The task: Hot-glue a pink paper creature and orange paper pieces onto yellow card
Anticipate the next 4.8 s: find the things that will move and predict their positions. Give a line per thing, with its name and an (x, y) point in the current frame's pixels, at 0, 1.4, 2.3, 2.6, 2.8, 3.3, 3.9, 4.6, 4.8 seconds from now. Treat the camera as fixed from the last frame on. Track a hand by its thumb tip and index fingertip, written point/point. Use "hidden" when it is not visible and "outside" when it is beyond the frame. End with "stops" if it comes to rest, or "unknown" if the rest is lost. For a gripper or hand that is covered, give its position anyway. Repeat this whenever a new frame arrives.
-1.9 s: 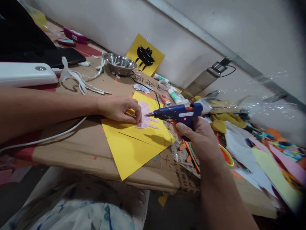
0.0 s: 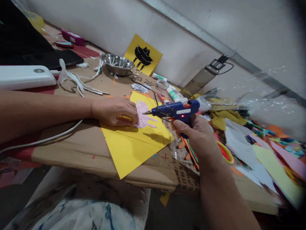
blue hot glue gun: (178, 111) (164, 120) (163, 121) (163, 120) (163, 121) (161, 121) (163, 121) (168, 118) (168, 118)
right hand: (171, 121)/(175, 124) (161, 129)/(159, 124) (159, 129)/(158, 124) (160, 129)/(160, 128) (160, 129)/(161, 128) (157, 128)/(158, 125) (159, 130)/(158, 126) (161, 128)/(159, 123) (161, 128)/(159, 122)

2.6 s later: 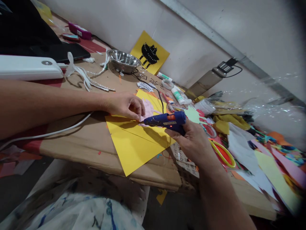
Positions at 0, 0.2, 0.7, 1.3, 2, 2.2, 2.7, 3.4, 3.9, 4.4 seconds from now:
blue hot glue gun: (169, 120) (169, 121) (167, 121) (169, 121) (174, 118) stops
left hand: (140, 120)/(139, 123) (140, 121)/(139, 123) (139, 120)/(138, 123) (138, 121)/(137, 123) (137, 121)/(137, 125) (138, 121)/(137, 125) (139, 121)/(139, 124) (136, 123)/(139, 125) (137, 124)/(138, 127) (138, 123)/(135, 128)
right hand: (165, 128)/(165, 127) (166, 129)/(166, 128) (163, 128)/(164, 125) (165, 130)/(163, 125) (167, 127)/(165, 122) (167, 127)/(164, 122) (168, 127)/(165, 121) (169, 127)/(166, 120) stops

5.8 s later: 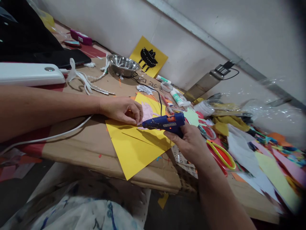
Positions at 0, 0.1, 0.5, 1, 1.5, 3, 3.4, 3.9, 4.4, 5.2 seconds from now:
blue hot glue gun: (168, 123) (167, 123) (167, 126) (165, 127) (166, 128) (180, 119) (179, 119) (180, 114) (188, 106) (179, 104)
left hand: (137, 123)/(136, 128) (137, 123)/(136, 128) (135, 121)/(136, 128) (131, 120)/(136, 127) (131, 121)/(136, 129) (124, 118)/(140, 128) (125, 120)/(140, 127) (131, 122)/(142, 125) (132, 125)/(141, 123) (136, 109)/(138, 113)
right hand: (165, 131)/(164, 126) (165, 131)/(163, 126) (163, 133)/(165, 132) (161, 133)/(162, 131) (163, 134)/(164, 133) (174, 128)/(172, 124) (175, 128)/(174, 126) (179, 121)/(176, 121) (190, 110)/(187, 116) (181, 96)/(178, 99)

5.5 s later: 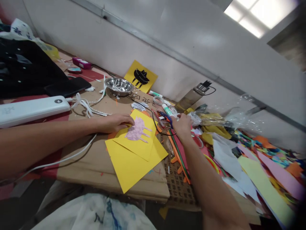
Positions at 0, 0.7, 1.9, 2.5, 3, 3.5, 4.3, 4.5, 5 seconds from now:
small yellow card: (137, 135) (137, 135) (137, 135) (137, 135) (137, 135) (134, 134) (130, 133) (129, 134) (132, 135)
left hand: (128, 126)/(133, 127) (127, 126)/(133, 126) (126, 123)/(133, 123) (127, 119)/(131, 118) (127, 120)/(131, 119) (127, 119)/(127, 117) (129, 119)/(130, 113) (129, 115)/(129, 112) (131, 115)/(129, 118)

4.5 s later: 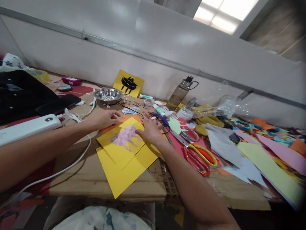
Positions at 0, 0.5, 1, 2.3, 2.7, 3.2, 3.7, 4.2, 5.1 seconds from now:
small yellow card: (123, 140) (124, 140) (128, 148) stops
pink paper creature: (124, 135) (123, 135) (127, 142) stops
small pink paper piece: hidden hidden hidden hidden hidden (124, 112) hidden hidden (118, 115)
left hand: (120, 121)/(121, 119) (120, 121)/(120, 125) (124, 131)/(123, 131) (116, 117)/(119, 118) (113, 116)/(116, 116) (114, 117)/(117, 117) (114, 117)/(117, 117) (114, 118)/(118, 117) (115, 112)/(119, 116)
right hand: (135, 131)/(140, 123) (141, 129)/(141, 130) (149, 141)/(151, 135) (123, 127)/(120, 121) (130, 116)/(128, 116) (122, 120)/(125, 119) (122, 119)/(123, 118) (119, 117)/(121, 116) (117, 116)/(120, 115)

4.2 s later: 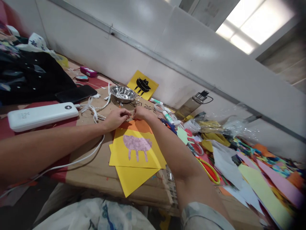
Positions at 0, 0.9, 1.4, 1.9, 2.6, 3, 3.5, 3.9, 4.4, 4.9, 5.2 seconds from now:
small pink paper piece: hidden (134, 114) (138, 123) (140, 127) (140, 133) stops
left hand: (129, 116)/(131, 116) (132, 111)/(135, 116) (138, 124)/(138, 122) (140, 124)/(139, 124) (138, 130)/(136, 131) (137, 131)/(135, 132) (135, 130)/(133, 131) stops
right hand: (130, 116)/(132, 115) (134, 116)/(135, 115) (142, 123)/(140, 121) (142, 128)/(141, 123) (143, 132)/(142, 131) (142, 133)/(141, 133) (141, 133)/(140, 134) (141, 133)/(141, 134) (139, 135)/(141, 133) (142, 133)/(142, 131) (141, 136)/(143, 133)

